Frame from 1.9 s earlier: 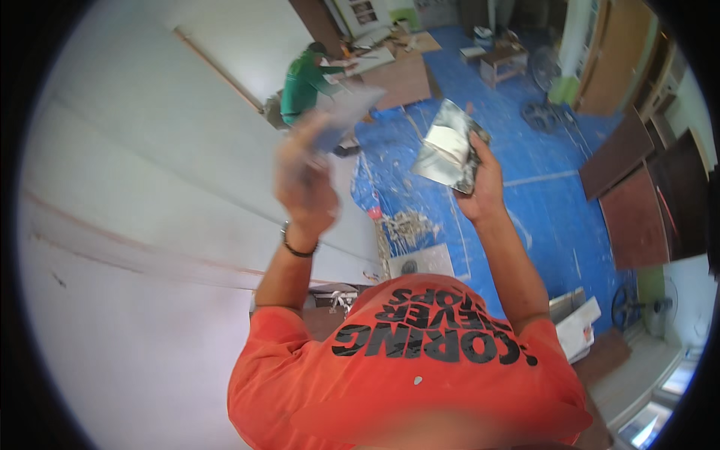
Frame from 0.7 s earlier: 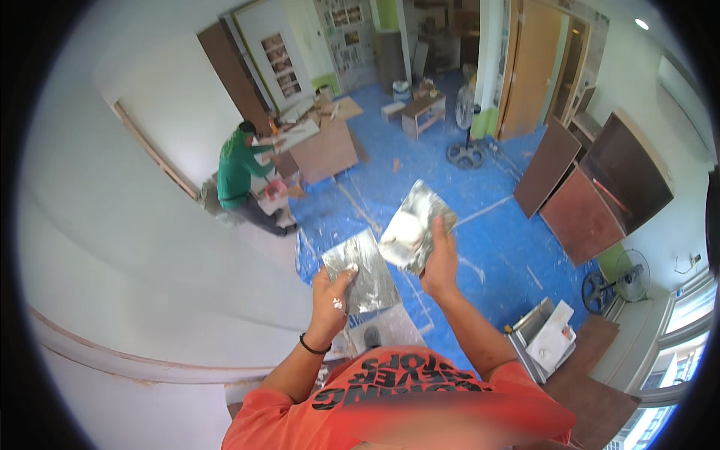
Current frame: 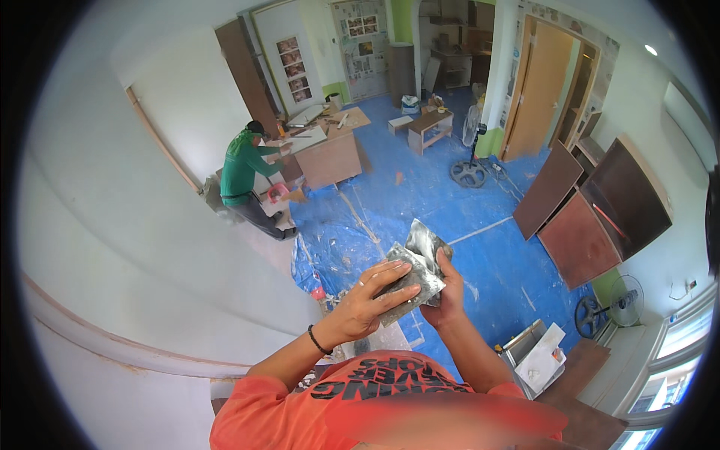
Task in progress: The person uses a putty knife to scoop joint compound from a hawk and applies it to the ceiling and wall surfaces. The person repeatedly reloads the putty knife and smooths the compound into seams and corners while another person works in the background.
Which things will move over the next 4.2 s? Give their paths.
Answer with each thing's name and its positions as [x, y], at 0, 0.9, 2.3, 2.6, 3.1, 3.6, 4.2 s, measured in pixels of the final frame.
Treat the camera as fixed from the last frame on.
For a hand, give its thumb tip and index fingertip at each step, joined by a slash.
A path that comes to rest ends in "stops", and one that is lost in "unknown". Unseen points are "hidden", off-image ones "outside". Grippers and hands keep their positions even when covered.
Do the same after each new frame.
flat metal putty scraper: [409, 283] [395, 270] hidden hidden outside outside hidden
metal hawk plate with compound: [429, 250] [431, 234] [473, 223] [468, 223] [460, 223] [458, 222] [451, 216]
left hand: [399, 306]/[419, 287] [375, 281]/[405, 267] [153, 16]/[158, 11] outside outside outside unknown
right hand: [443, 248]/[418, 243] [446, 232]/[430, 227] [493, 219]/[484, 208] [488, 219]/[480, 207] [483, 218]/[473, 205] [480, 216]/[468, 204] [474, 209]/[461, 197]

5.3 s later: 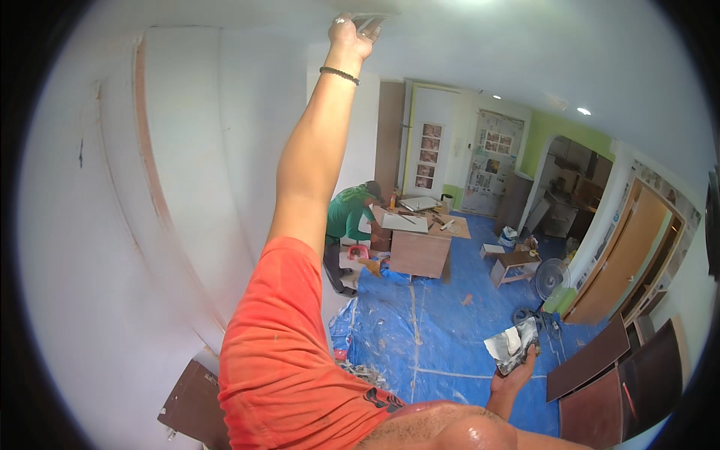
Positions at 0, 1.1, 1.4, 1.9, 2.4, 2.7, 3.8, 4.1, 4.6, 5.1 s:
flat metal putty scraper: [362, 21] [359, 52] [381, 35] [361, 15] [374, 68] [393, 167] [433, 345] [439, 354] [445, 360] [438, 354]
metal hawk plate with compound: [512, 345] [505, 343] [511, 348] [509, 345] [502, 337] [495, 342] [502, 349] [499, 348] stops
left hand: [351, 14]/[356, 11] [344, 43]/[345, 38] [365, 29]/[368, 28] [346, 3]/outside outside [347, 196]/[340, 150] [426, 329]/[430, 319] [435, 342]/[439, 333] [439, 341]/[446, 339] [436, 340]/[439, 333]
right hand: [533, 346]/[526, 335] [526, 340]/[516, 331] [532, 347]/[524, 338] [531, 344]/[523, 334] [527, 334]/[517, 324] [516, 335]/[505, 323] [527, 350]/[517, 336] [524, 351]/[514, 336] [524, 351]/[514, 341] [519, 348]/[505, 342]

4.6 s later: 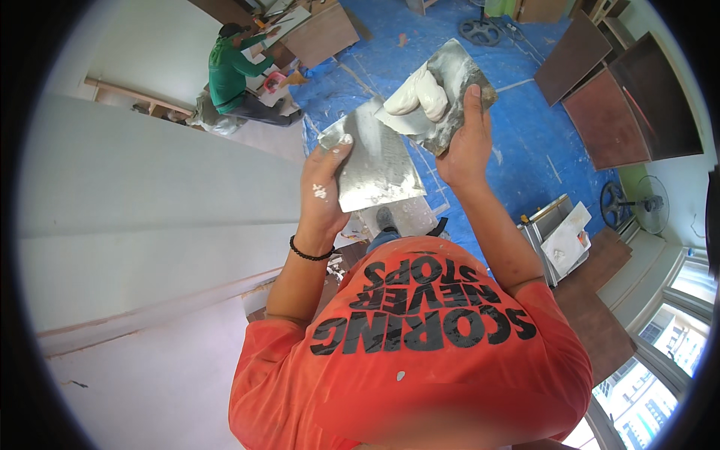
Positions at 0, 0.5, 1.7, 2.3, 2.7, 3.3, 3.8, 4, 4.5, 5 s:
flat metal putty scraper: [371, 156] [361, 151] [341, 130] [410, 151] [342, 133] hidden hidden hidden hidden hidden
metal hawk plate with compound: [438, 97] [431, 98] [455, 116] [451, 103] [505, 87] [471, 76] [446, 64] [437, 60] [404, 59] [411, 63]
left hand: [341, 143]/[354, 128] [341, 140]/[344, 125] [338, 148]/[334, 124] [376, 175]/[421, 147] [337, 144]/[339, 126] unknown
right hand: [476, 85]/[455, 73] [465, 84]/[442, 81] [489, 104]/[469, 92] [479, 96]/[453, 88] [540, 92]/[535, 74] [497, 71]/[482, 61] [471, 56]/[458, 48] [460, 51]/[447, 42] [426, 48]/[414, 40] [435, 50]/[422, 43]

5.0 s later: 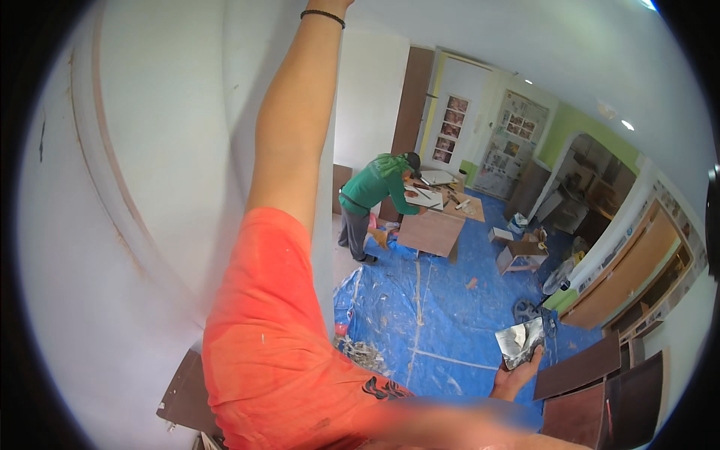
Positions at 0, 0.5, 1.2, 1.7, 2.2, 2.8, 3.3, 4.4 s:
metal hawk plate with compound: [520, 342] [523, 346] [521, 345] [520, 343] [518, 338] [508, 335] [524, 342] [511, 323]
right hand: [540, 346]/[534, 334] [545, 348]/[536, 336] [546, 345]/[535, 335] [542, 344]/[535, 334] [540, 339]/[531, 328] [536, 333]/[524, 320] [520, 323]/[506, 314] [525, 318]/[516, 308]

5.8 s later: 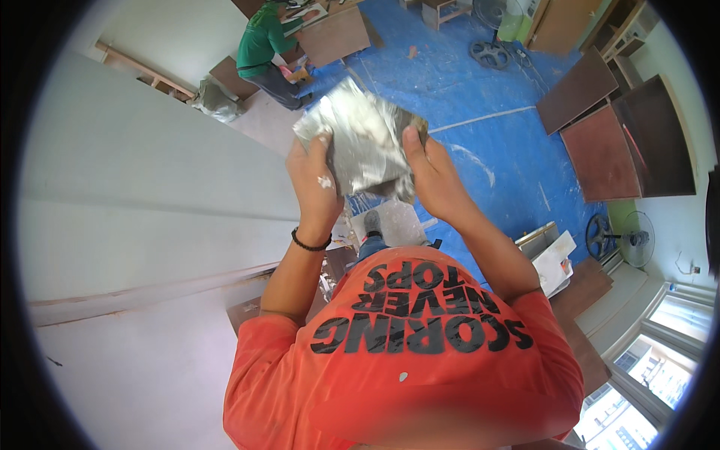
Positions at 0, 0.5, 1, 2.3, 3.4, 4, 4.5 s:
flat metal putty scraper: [351, 137] [418, 184] [391, 145] hidden hidden hidden hidden
metal hawk plate with compound: [409, 129] [447, 137] [470, 130] [486, 81] [442, 75] [460, 87] [450, 88]
left hand: [322, 135]/[326, 119] [406, 210]/[429, 196] [365, 172]/[377, 138] unknown
right hand: [419, 122]/[401, 131] [466, 129]/[437, 124] [501, 125]/[487, 114] [519, 80]/[504, 71] [473, 66]/[465, 63] [497, 80]/[482, 71] [487, 75]/[469, 68]

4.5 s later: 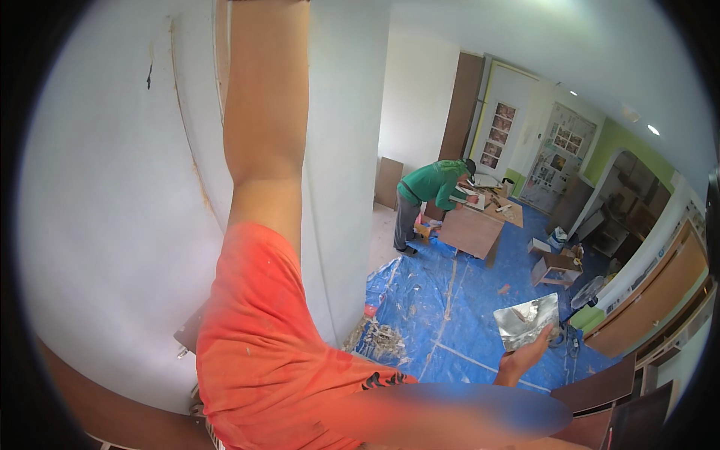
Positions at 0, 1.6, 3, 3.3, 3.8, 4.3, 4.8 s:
flat metal putty scraper: hidden hidden outside outside outside [498, 320] [461, 319]
metal hawk plate with compound: [526, 322] [527, 320] [525, 314] [523, 310] [515, 308] [516, 317] [521, 330]
left hand: outside outside outside outside outside [466, 329]/[497, 326] [459, 301]/[465, 297]
right hand: [552, 325]/[544, 318] [551, 322]/[544, 316] [547, 318]/[543, 315] [546, 312]/[539, 308] [540, 306]/[529, 296] [525, 312]/[513, 299] [544, 337]/[539, 323]

